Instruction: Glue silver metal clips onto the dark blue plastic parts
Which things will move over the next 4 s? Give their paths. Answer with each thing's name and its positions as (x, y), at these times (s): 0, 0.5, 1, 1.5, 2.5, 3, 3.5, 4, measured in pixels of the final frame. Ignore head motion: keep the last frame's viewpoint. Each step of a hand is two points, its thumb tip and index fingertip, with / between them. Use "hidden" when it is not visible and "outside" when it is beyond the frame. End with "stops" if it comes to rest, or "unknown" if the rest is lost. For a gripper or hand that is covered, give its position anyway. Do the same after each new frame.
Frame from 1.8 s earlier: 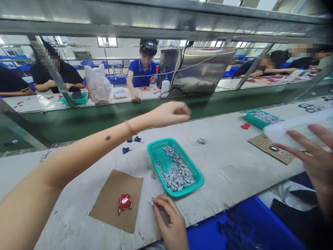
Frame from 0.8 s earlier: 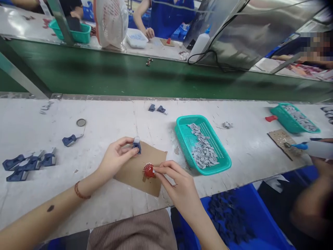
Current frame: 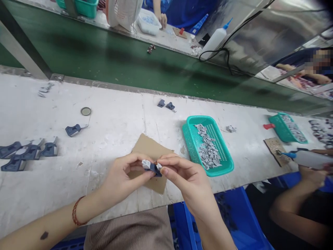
dark blue plastic part: (153, 168) (151, 168) (151, 165) (134, 148) (67, 145) stops
dark blue plastic part: (161, 103) (161, 103) (161, 103) (161, 103) (161, 103) (162, 102) (156, 109) (133, 118)
small silver clip: (159, 167) (156, 169) (155, 168) (135, 153) hidden hidden hidden hidden
small silver clip: hidden hidden hidden hidden (208, 149) (181, 178) (182, 181) (178, 177)
left hand: (154, 171)/(156, 166) (153, 171)/(157, 166) (151, 170)/(158, 157) (141, 151)/(141, 141) (114, 133)/(116, 127) (167, 106)/(163, 103) (158, 114)/(157, 115) (136, 129)/(137, 131)
right hand: (161, 168)/(159, 163) (157, 171)/(156, 168) (156, 167)/(157, 165) (201, 153)/(194, 149) (210, 150)/(208, 148) (185, 183)/(180, 182) (186, 184)/(182, 181) (182, 182)/(179, 176)

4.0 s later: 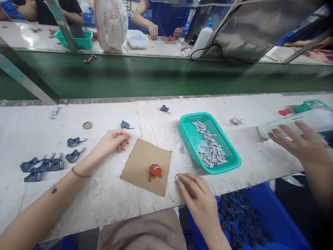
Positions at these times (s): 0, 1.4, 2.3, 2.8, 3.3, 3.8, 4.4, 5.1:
dark blue plastic part: (125, 125) (131, 154) (141, 168) (140, 169) (141, 169) (140, 166) (120, 150) (84, 149)
small silver clip: (177, 178) (161, 169) (157, 168) (144, 170) (144, 171) (142, 168) hidden hidden
left hand: (129, 135)/(131, 137) (132, 153)/(134, 150) (143, 171)/(144, 165) (143, 173)/(143, 167) (143, 173)/(144, 168) (142, 173)/(146, 158) (127, 149)/(127, 146) (97, 143)/(93, 136)
right hand: (181, 182)/(177, 176) (165, 172)/(160, 169) (158, 168)/(158, 166) (146, 172)/(144, 168) (146, 172)/(144, 170) (142, 170)/(144, 167) (208, 159)/(204, 156) (200, 150)/(195, 153)

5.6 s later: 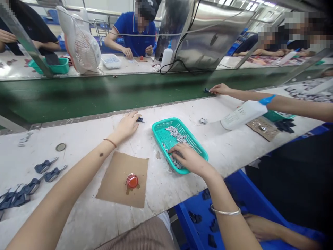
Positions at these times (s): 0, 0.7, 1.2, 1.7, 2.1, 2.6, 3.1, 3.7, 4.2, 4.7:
dark blue plastic part: (139, 119) (116, 150) (110, 162) (105, 175) (109, 171) (116, 170) (119, 175) (118, 176) (117, 174) (107, 167)
small silver clip: hidden (165, 160) (151, 179) (152, 180) (148, 179) (129, 180) (123, 173) (117, 177) (115, 177) (105, 172)
left hand: (136, 124)/(142, 118) (117, 151)/(121, 147) (107, 162)/(111, 157) (111, 168)/(106, 165) (108, 164)/(107, 162) (112, 168)/(112, 164) (114, 178)/(111, 175) (114, 179)/(110, 177) (112, 176)/(114, 168) (111, 168)/(112, 162)
right hand: (173, 153)/(169, 155) (169, 163)/(171, 166) (156, 182)/(154, 185) (155, 182)/(151, 181) (151, 181)/(148, 181) (132, 182)/(128, 184) (125, 174)/(124, 172) (119, 177)/(115, 182) (112, 177)/(118, 176) (151, 154)/(147, 152)

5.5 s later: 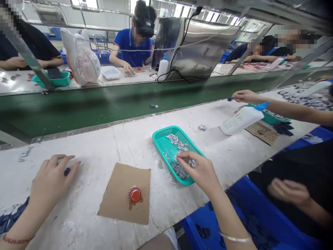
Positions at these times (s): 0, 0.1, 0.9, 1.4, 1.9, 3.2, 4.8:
dark blue plastic part: (67, 171) (66, 172) (59, 180) stops
dark blue plastic part: (154, 106) (154, 106) (148, 108) (119, 137) (98, 182) (91, 201) (52, 184)
small silver clip: (176, 158) (174, 165) (170, 190) (166, 190) (133, 192) (113, 196) hidden
left hand: (79, 164)/(78, 159) (93, 153)/(92, 150) (150, 109)/(147, 106) (123, 135)/(125, 135) (111, 182)/(114, 177) (112, 200)/(115, 193) (67, 176)/(68, 170)
right hand: (179, 158)/(176, 157) (178, 170)/(173, 166) (176, 193)/(168, 189) (169, 193)/(165, 190) (137, 193)/(132, 193) (114, 198)/(111, 201) (176, 140)/(174, 143)

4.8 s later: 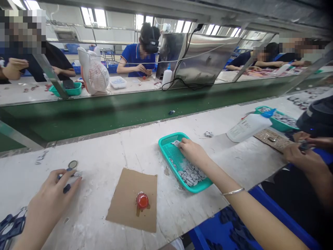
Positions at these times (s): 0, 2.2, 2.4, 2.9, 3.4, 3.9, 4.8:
dark blue plastic part: (67, 186) hidden (68, 174) stops
dark blue plastic part: (172, 112) outside (90, 238) (109, 213) (110, 213) (114, 210) (111, 213)
small silver clip: (177, 143) hidden hidden (161, 201) (137, 200) (142, 196) (130, 209)
left hand: (78, 180)/(79, 173) (76, 239)/(82, 235) (100, 218)/(98, 217) (118, 210)/(119, 204) (122, 212)/(122, 208) (127, 209)/(128, 204) (129, 209)/(130, 200)

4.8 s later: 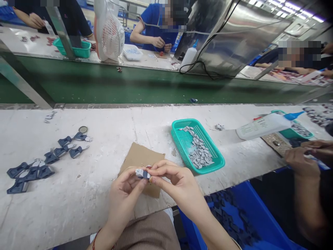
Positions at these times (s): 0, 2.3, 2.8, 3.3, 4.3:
dark blue plastic part: (194, 101) (194, 101) (194, 101) (194, 101) (147, 115)

